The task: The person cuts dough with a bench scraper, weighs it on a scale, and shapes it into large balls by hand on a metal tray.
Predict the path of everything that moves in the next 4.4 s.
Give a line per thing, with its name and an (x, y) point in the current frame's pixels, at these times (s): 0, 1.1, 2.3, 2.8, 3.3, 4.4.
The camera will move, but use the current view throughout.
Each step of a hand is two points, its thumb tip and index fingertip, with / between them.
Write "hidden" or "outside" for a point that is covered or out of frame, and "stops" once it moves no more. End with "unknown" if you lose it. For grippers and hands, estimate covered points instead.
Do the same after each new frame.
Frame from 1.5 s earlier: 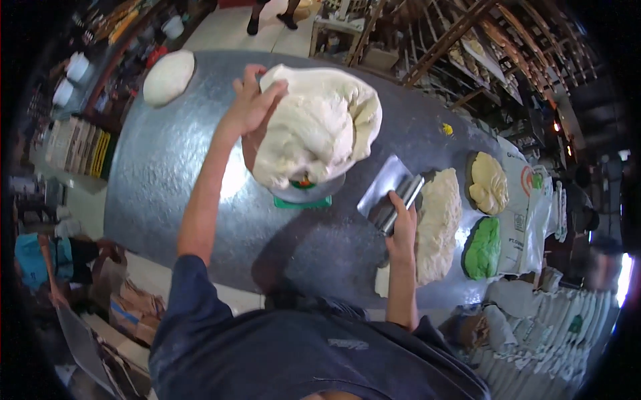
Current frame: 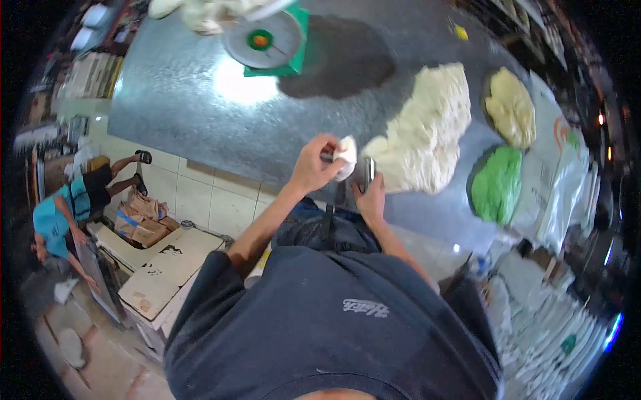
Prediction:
metal bench scraper: (365, 174) (378, 178) (400, 183) (379, 165) (382, 152) (382, 152)
large white dough portion: (215, 12) (215, 12) (215, 12) (215, 12) (215, 12) (242, 99)
small white dough scrap: hidden hidden hidden (365, 165) (274, 20) hidden
left hand: (338, 157)/(335, 148) (375, 188)/(366, 179) (323, 107)/(323, 107) (365, 178)/(361, 169) (280, 31)/(273, 20) (225, 135)/(210, 129)
right hand: (355, 184)/(372, 174) (393, 191)/(397, 180) (404, 177)/(426, 175) (385, 175)/(401, 162) (396, 126)/(422, 123) (182, 33)/(198, 33)

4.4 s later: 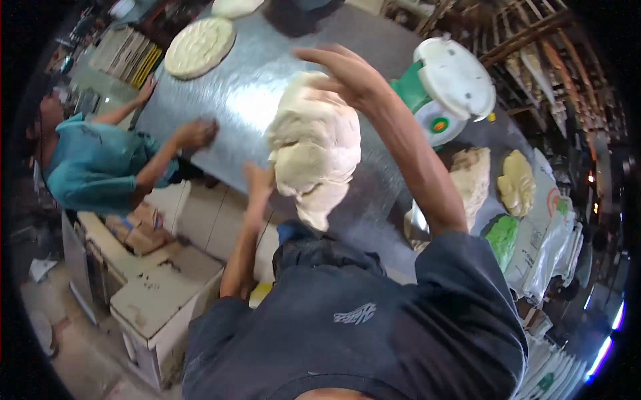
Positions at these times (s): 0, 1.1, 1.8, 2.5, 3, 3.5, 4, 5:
large white dough portion: (314, 145) (362, 139) (292, 175) (320, 155) (328, 201) (317, 151) (298, 52) outside
left hand: (274, 171)/(257, 159) (357, 180)/(351, 158) (241, 191)/(232, 179) (335, 131)/(335, 121) (313, 200)/(314, 198) (264, 150)/(277, 152) (208, 46)/(237, 35) (380, 136)/(374, 125)
right hand: (302, 63)/(307, 67) (368, 188)/(386, 148) (333, 166)/(363, 160) (322, 141)/(336, 126) (336, 214)/(337, 209) (367, 155)/(371, 154) (337, 25)/(319, 17) (416, 194)/(429, 189)

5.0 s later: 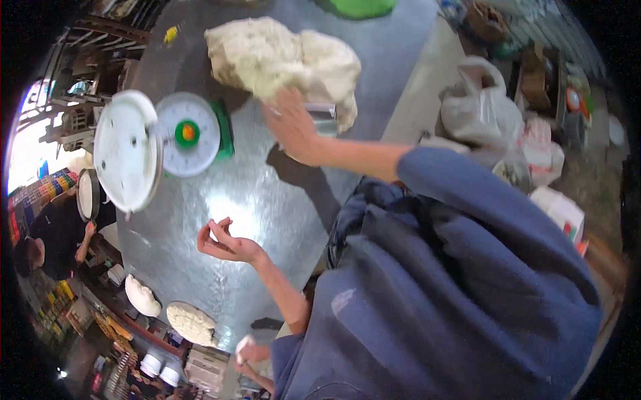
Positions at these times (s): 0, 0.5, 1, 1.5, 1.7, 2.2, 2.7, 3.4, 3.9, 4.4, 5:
metal bench scraper: (319, 117) (316, 34) (280, 70) (264, 92) (301, 121) (262, 139) (148, 52) (340, 103) (327, 52) (122, 157) (134, 210)
large white dough portion: hidden hidden (294, 164) (302, 162) (306, 196) (272, 224) (134, 139) (131, 150) (131, 150) (118, 137) (127, 151)
bulk slab of white dough: (285, 66) (282, 84) (319, 98) stops
handful-sized white dough piece: hidden hidden hidden hidden hidden hidden hidden hidden hidden (126, 183) (163, 281)
left hand: (212, 218)/(205, 221) (237, 42)/(210, 54) (275, 213)/(259, 224) (280, 169)/(276, 170) (284, 235)/(286, 229) (232, 281)/(230, 249) (95, 198)/(100, 180) (133, 225)/(135, 224) (305, 134)/(299, 130) (140, 182)/(118, 195) (167, 279)/(164, 304)
right hand: (275, 130)/(266, 114) (316, 51)/(327, 37) (289, 67)/(284, 53) (277, 101)/(278, 82) (312, 125)/(306, 108) (280, 159)/(269, 138) (147, 68)/(147, 65) (344, 99)/(341, 85) (324, 49)/(325, 44) (145, 148)/(133, 126) (144, 192)/(127, 194)

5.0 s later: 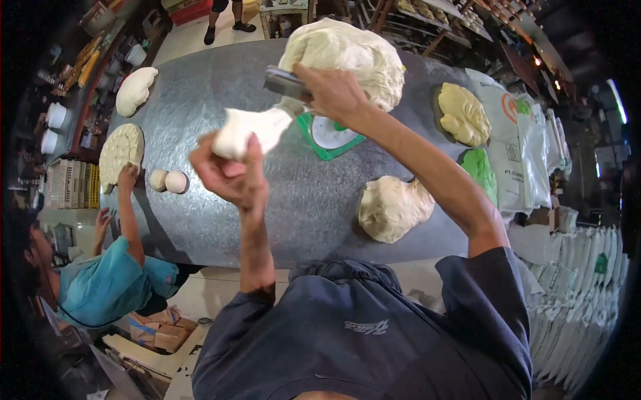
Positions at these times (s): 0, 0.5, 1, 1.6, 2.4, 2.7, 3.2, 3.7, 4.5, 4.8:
metal bench scraper: (287, 85) (353, 205) (429, 199) (360, 216) (407, 200) stops
large white dough portion: (343, 60) (343, 60) (343, 60) (343, 60) (343, 60) (330, 85) (334, 88) (261, 211) (260, 219) (249, 188)
handful-sized white dough piece: (250, 132) (365, 157) hidden hidden hidden hidden hidden hidden hidden hidden
left hand: (253, 137)/(219, 135) (372, 160)/(332, 124) (372, 238)/(369, 221) (351, 236)/(345, 235) (325, 67)/(297, 37) (347, 82)/(319, 47) (355, 116)/(305, 94) (224, 215)/(212, 213) (258, 191)/(255, 181) (246, 229)/(240, 214)
right hand: (302, 92)/(299, 75) (357, 215)/(358, 199) (427, 201)/(431, 196) (369, 228)/(370, 216) (418, 84)/(417, 90) (333, 42)/(332, 40) (339, 48)/(354, 36) (207, 138)/(230, 138) (251, 209)/(261, 183) (264, 237)/(261, 203)

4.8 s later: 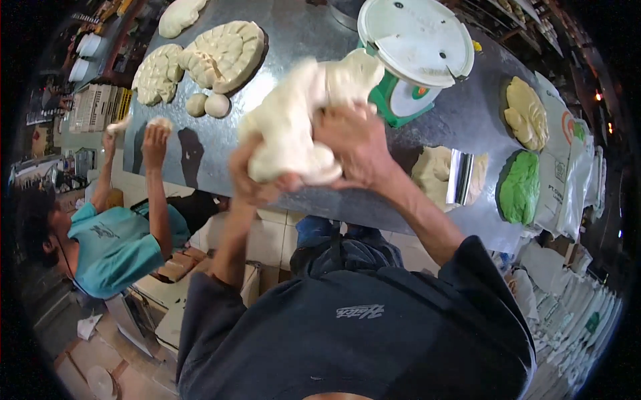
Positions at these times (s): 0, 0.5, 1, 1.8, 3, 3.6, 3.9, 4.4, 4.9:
metal bench scraper: (460, 177) (460, 177) (460, 177) (460, 177) (460, 177) (466, 170) (452, 166) (489, 209) (473, 183)
green dial scale with white tray: (411, 62) (411, 62) (411, 62) (411, 62) (411, 62) (436, 54) (486, 88) (527, 129) (527, 129)
large white dough portion: (306, 118) (314, 163) (305, 138) (314, 154) outside outside stops
bulk slab of white dough: (442, 177) (442, 177) (442, 177) (442, 177) (442, 177) (442, 177) (442, 177) (456, 180) (428, 191)
left hand: (294, 162)/(290, 144) (249, 145)/(247, 145) (301, 105)/(296, 87) (292, 221)/(282, 189) (176, 16)/(185, 18) (402, 101)/(392, 72) (442, 108)/(432, 87) (467, 185)/(466, 164) (374, 198)/(367, 185)
right hand: (312, 176)/(318, 137) (397, 139)/(403, 136) (296, 124)/(344, 112) (316, 229)/(320, 192) outside (447, 178)/(455, 184) (442, 169)/(461, 167) (484, 205)/(497, 205) (456, 186)/(462, 181)

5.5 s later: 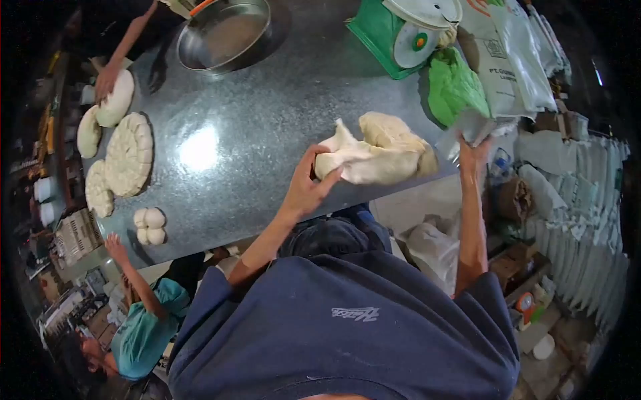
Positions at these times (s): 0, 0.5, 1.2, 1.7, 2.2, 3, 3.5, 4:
metal bench scraper: (467, 135) (356, 142) (389, 145) (402, 132) (410, 136) (362, 158) (335, 158) (400, 158)
bulk slab of white dough: (379, 153) (384, 125) stops
small white dough ball: hidden (337, 151) (325, 130) (301, 168) (261, 164) (320, 167) (287, 170) (247, 148)
left hand: (333, 178)/(324, 159) (340, 152)/(331, 137) (328, 130)/(319, 124) (305, 164)/(293, 152) (258, 151)/(250, 149) (320, 168)/(304, 160) (288, 164)/(277, 158) (263, 148)/(241, 143)
right hand: (446, 135)/(460, 130) (355, 152)/(368, 142) (381, 149)/(402, 135) (401, 133)/(416, 125) (407, 135)/(422, 128) (366, 167)/(376, 149) (337, 163)/(350, 151) (396, 167)/(412, 151)

